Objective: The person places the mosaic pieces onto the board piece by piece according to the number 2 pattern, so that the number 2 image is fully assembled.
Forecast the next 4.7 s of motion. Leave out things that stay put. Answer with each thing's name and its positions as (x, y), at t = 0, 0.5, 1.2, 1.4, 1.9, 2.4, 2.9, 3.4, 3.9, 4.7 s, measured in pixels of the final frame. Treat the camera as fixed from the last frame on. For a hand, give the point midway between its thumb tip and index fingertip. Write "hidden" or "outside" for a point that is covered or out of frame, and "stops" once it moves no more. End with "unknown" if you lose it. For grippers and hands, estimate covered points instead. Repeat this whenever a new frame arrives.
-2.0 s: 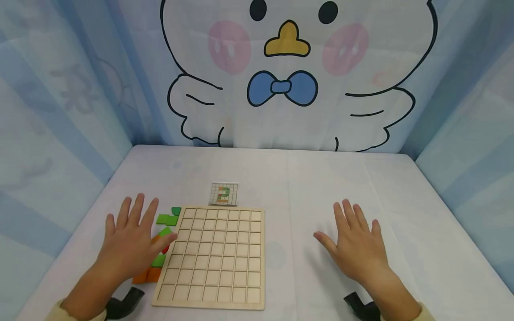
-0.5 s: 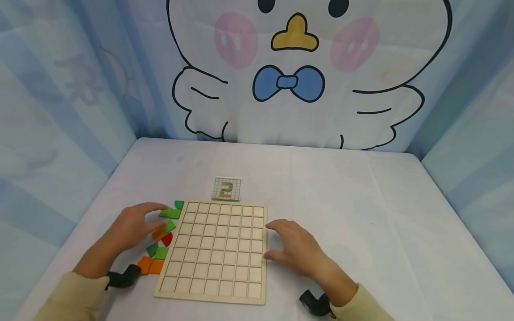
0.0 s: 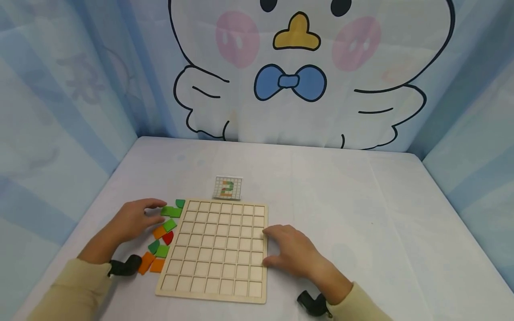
light green square tile: (166, 211) (166, 211) (167, 211) (166, 211) (165, 208) (186, 211) (204, 216) (210, 217) stops
left hand: (169, 213) (168, 209) (168, 209) (168, 210) (167, 208) (188, 210) (207, 214) (212, 214) (215, 214) (194, 208)

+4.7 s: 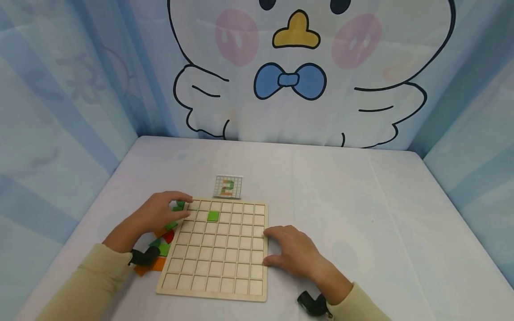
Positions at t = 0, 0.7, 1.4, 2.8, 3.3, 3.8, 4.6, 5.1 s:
light green square tile: (177, 212) (177, 212) (177, 212) (177, 209) (196, 209) (216, 213) (225, 216) (225, 216)
left hand: (194, 207) (173, 211) (178, 209) (179, 209) (199, 208) (217, 212) (227, 215) (226, 216)

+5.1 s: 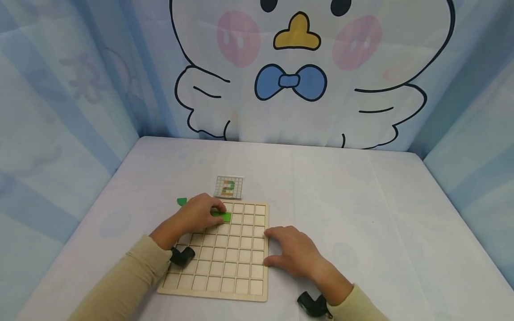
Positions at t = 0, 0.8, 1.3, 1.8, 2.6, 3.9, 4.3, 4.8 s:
left hand: (227, 216) (192, 203) (188, 202) (188, 203) (186, 202) (181, 203) (181, 204) (193, 201)

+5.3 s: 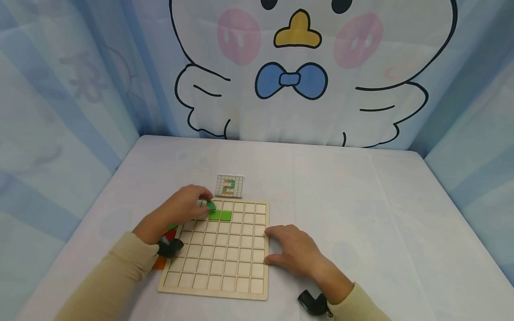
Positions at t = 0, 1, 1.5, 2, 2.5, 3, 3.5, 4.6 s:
dark green quarter-circle tile: (211, 206) (231, 212) (235, 215) stops
left hand: (213, 203) (235, 210) (239, 212) (240, 214) (240, 215) (239, 216) (238, 215) (195, 205)

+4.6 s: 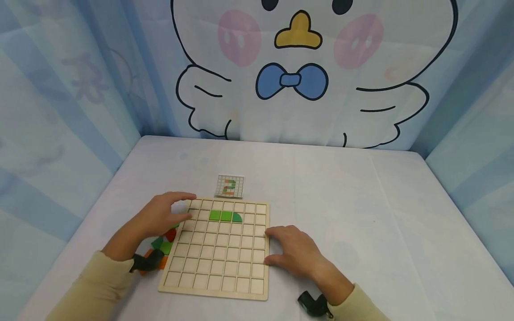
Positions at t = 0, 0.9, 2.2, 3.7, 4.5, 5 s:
light green square tile: hidden (173, 222) (174, 220) (199, 217) (222, 223) (230, 226)
left hand: (196, 205) (175, 217) (177, 220) (203, 217) (225, 221) (233, 224)

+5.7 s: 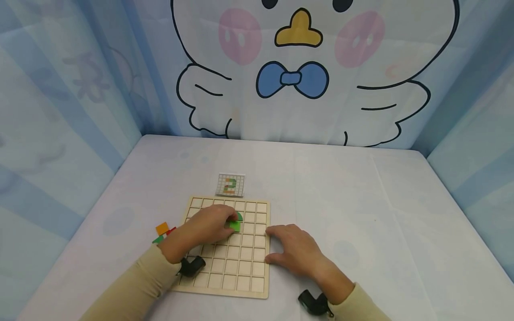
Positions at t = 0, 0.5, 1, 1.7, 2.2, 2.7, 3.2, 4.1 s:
left hand: (238, 226) (239, 226) (240, 227) (239, 225) (221, 218) (204, 215) (183, 215) (176, 230)

